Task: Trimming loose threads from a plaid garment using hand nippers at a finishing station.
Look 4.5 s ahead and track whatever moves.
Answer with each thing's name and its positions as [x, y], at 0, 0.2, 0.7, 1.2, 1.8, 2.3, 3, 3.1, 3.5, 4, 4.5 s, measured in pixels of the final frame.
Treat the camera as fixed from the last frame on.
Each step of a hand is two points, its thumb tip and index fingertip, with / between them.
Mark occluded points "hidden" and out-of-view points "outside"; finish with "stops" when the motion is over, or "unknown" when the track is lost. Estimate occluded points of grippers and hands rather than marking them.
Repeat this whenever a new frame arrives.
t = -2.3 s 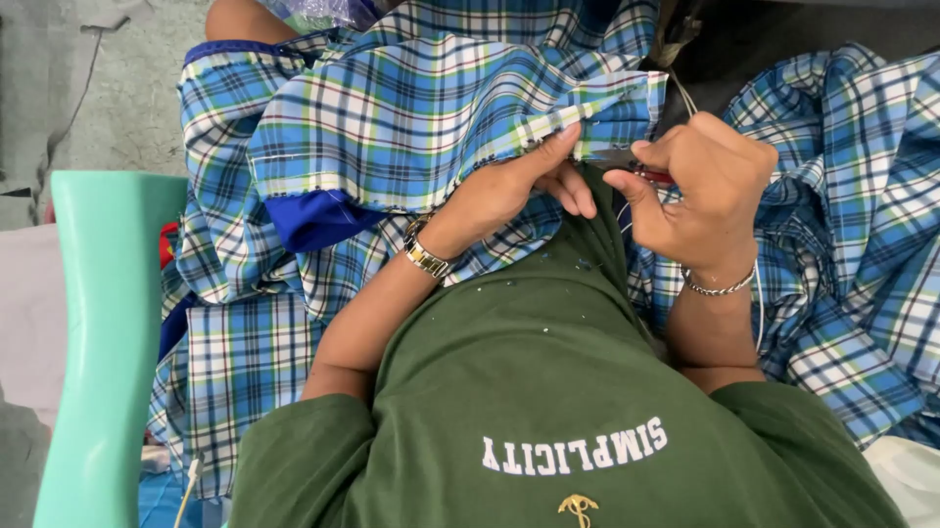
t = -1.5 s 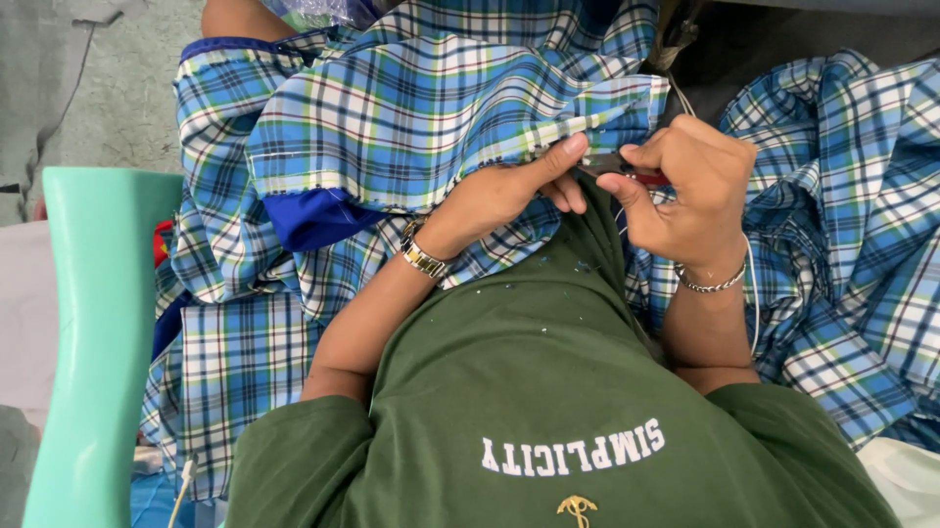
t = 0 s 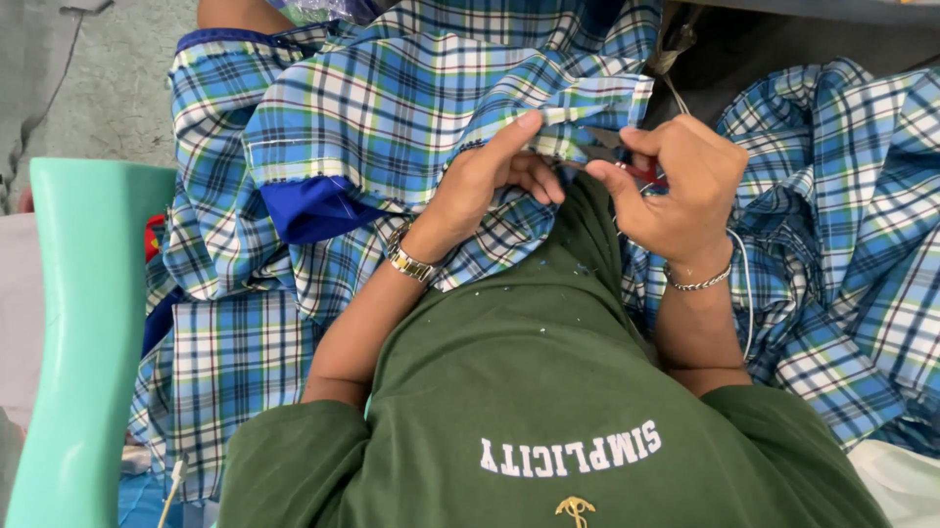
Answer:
red-handled thread nippers: [617, 153] [617, 168] [601, 175] [598, 176] [614, 179] [602, 172] [604, 179] [605, 182] [626, 186] [636, 163] [630, 163]
left hand: [531, 120]/[564, 177] [535, 115]/[558, 181] [544, 124]/[569, 186] [550, 133]/[574, 189] [539, 114]/[563, 178] [546, 124]/[562, 192] [551, 124]/[563, 200] [563, 147]/[563, 201] [588, 192]/[607, 126] [584, 141]/[584, 152] [581, 136]/[595, 157]
right hand: [593, 163]/[627, 142] [595, 178]/[624, 153] [577, 173]/[605, 166] [552, 197]/[597, 157] [584, 200]/[612, 158] [584, 173]/[611, 162] [573, 163]/[592, 153] [593, 155]/[590, 157] [626, 164]/[614, 183] [609, 181]/[636, 138] [606, 165]/[631, 141]

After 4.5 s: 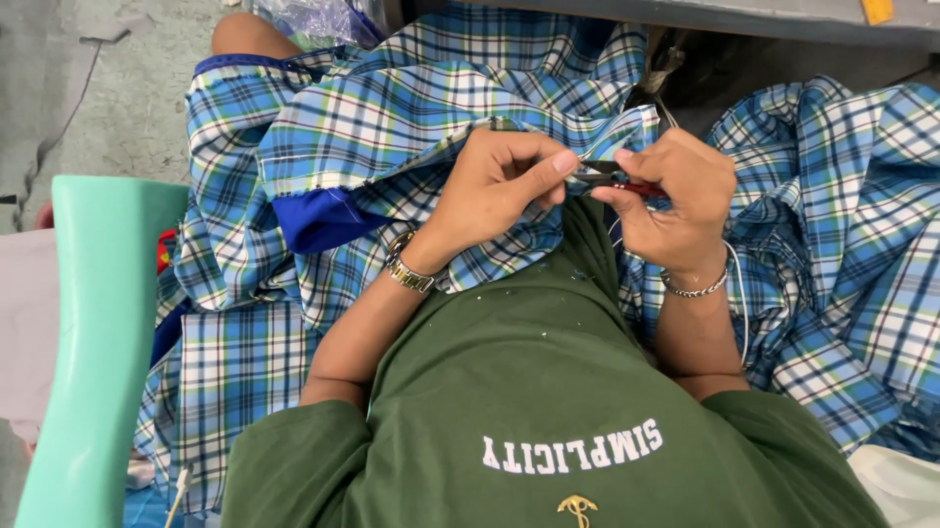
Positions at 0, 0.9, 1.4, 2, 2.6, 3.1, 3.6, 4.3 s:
red-handled thread nippers: [617, 177] [604, 185] [607, 192] [600, 196] [617, 211] [665, 196] [683, 183] [622, 166]
blue plaid garment: [426, 150] [421, 153] [422, 157] [420, 156] [407, 159] [409, 146] [418, 136] [414, 139]
left hand: [570, 153]/[584, 173] [563, 160]/[571, 198] [570, 161]/[570, 213] [568, 159]/[571, 208] [538, 145]/[556, 124] [556, 151]/[579, 127] [572, 132]/[586, 107] [556, 137]/[578, 144]
right hand: [594, 180]/[617, 157] [586, 193]/[603, 177] [588, 198]/[605, 184] [579, 201]/[597, 193] [594, 192]/[602, 198] [638, 166]/[642, 167] [646, 155]/[656, 157] [596, 174]/[623, 151]

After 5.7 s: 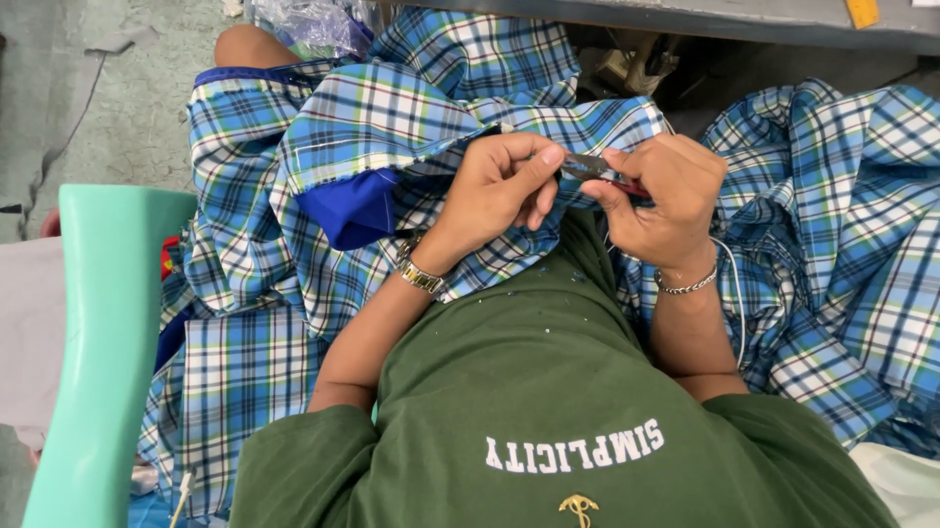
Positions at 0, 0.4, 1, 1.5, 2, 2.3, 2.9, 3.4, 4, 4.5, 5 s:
red-handled thread nippers: [605, 172] [612, 170] [606, 179] [593, 176] [592, 175] [596, 181] [611, 167] [587, 173] [586, 172] [587, 172] [580, 179]
left hand: [556, 148]/[575, 163] [548, 141]/[576, 159] [551, 143]/[573, 167] [546, 141]/[570, 168] [543, 140]/[569, 160] [543, 137]/[569, 159] [541, 134]/[561, 165] [542, 140]/[562, 174] [544, 134]/[555, 180] [544, 135]/[568, 173] [525, 124]/[572, 170]
right hand: [585, 179]/[610, 166] [591, 177]/[619, 163] [584, 189]/[611, 168] [575, 185]/[603, 173] [579, 181]/[603, 174] [555, 196]/[584, 154] [590, 178]/[611, 146] [571, 182]/[595, 164] [570, 177]/[597, 168] [571, 177]/[595, 171] [560, 187]/[591, 175]

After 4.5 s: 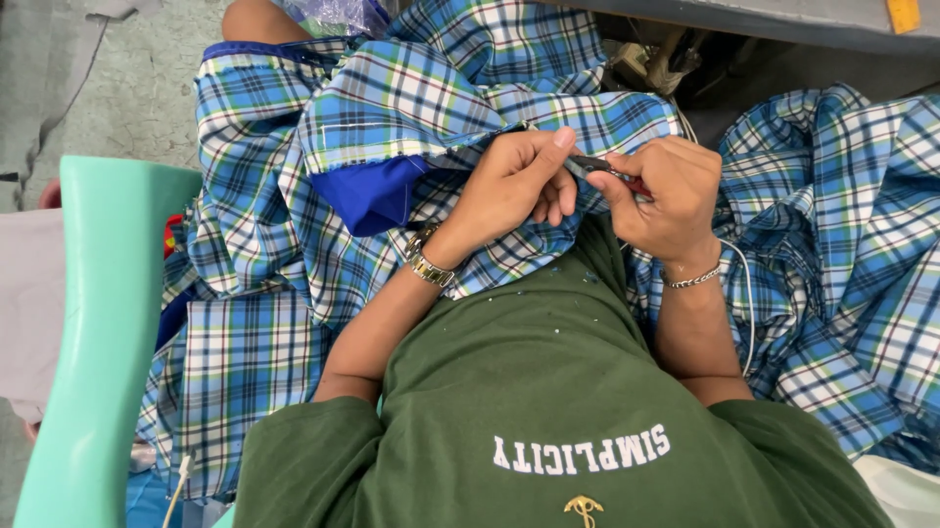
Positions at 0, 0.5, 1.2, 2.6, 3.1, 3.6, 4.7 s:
red-handled thread nippers: [608, 170] [601, 177] [599, 178] [659, 172] [631, 169] [628, 175] [627, 185]
left hand: [568, 130]/[589, 170] [549, 118]/[592, 167] [543, 116]/[590, 170] [576, 152]/[596, 163] [575, 163]/[600, 162] [580, 163]/[603, 175] [592, 192]/[607, 185]
right hand: [592, 175]/[616, 169] [581, 184]/[611, 174] [579, 187]/[607, 170] [633, 188]/[659, 155] [601, 184]/[628, 149] [603, 186]/[629, 167] [598, 191]/[624, 175]

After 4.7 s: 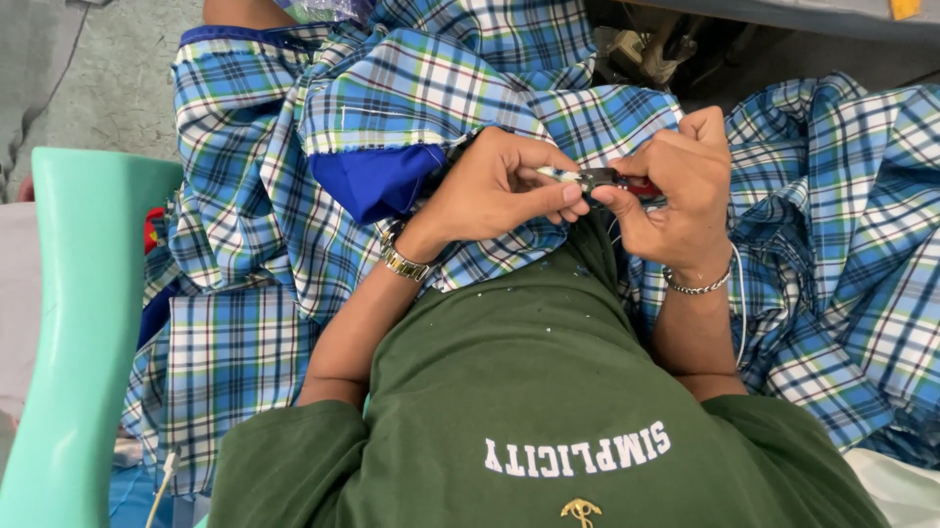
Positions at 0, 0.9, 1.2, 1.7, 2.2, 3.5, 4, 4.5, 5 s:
left hand: [580, 188]/[596, 180] [582, 187]/[604, 173] [581, 186]/[599, 177] [582, 187]/[600, 181] [576, 180]/[595, 180] [551, 173]/[558, 152] [559, 173]/[580, 165] [557, 184]/[582, 177] [556, 178]/[584, 175]

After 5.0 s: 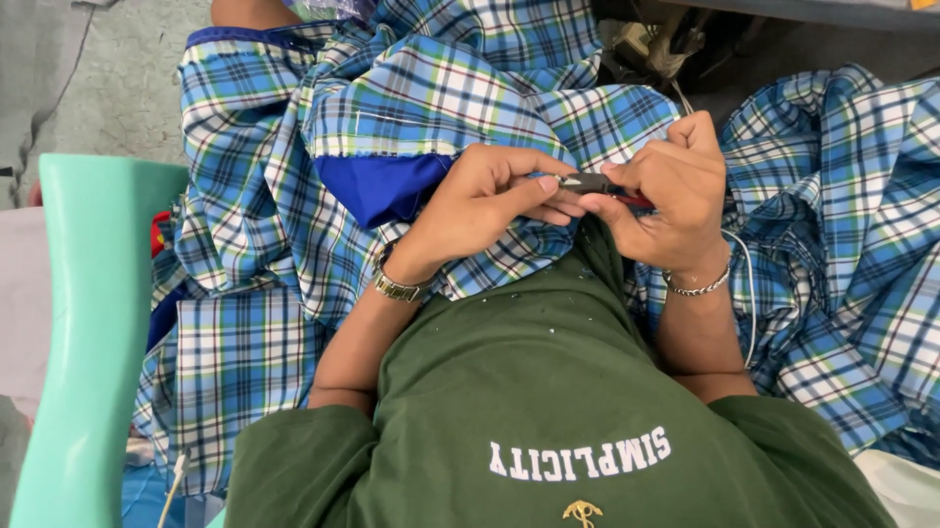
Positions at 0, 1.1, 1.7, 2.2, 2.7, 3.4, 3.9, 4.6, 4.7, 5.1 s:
left hand: [557, 181]/[585, 178] [551, 178]/[590, 178] [523, 134]/[593, 180] [518, 125]/[585, 162] [564, 166]/[579, 172] [555, 160]/[580, 179] [556, 157]/[576, 180] [553, 148]/[567, 189] stops
right hand: [580, 196]/[611, 180] [574, 192]/[605, 184] [571, 194]/[599, 182] [557, 206]/[583, 165] [580, 185]/[597, 173] [568, 191]/[606, 177] [571, 192]/[606, 174] [575, 197]/[604, 173] [574, 193]/[603, 173] [566, 196]/[593, 166]

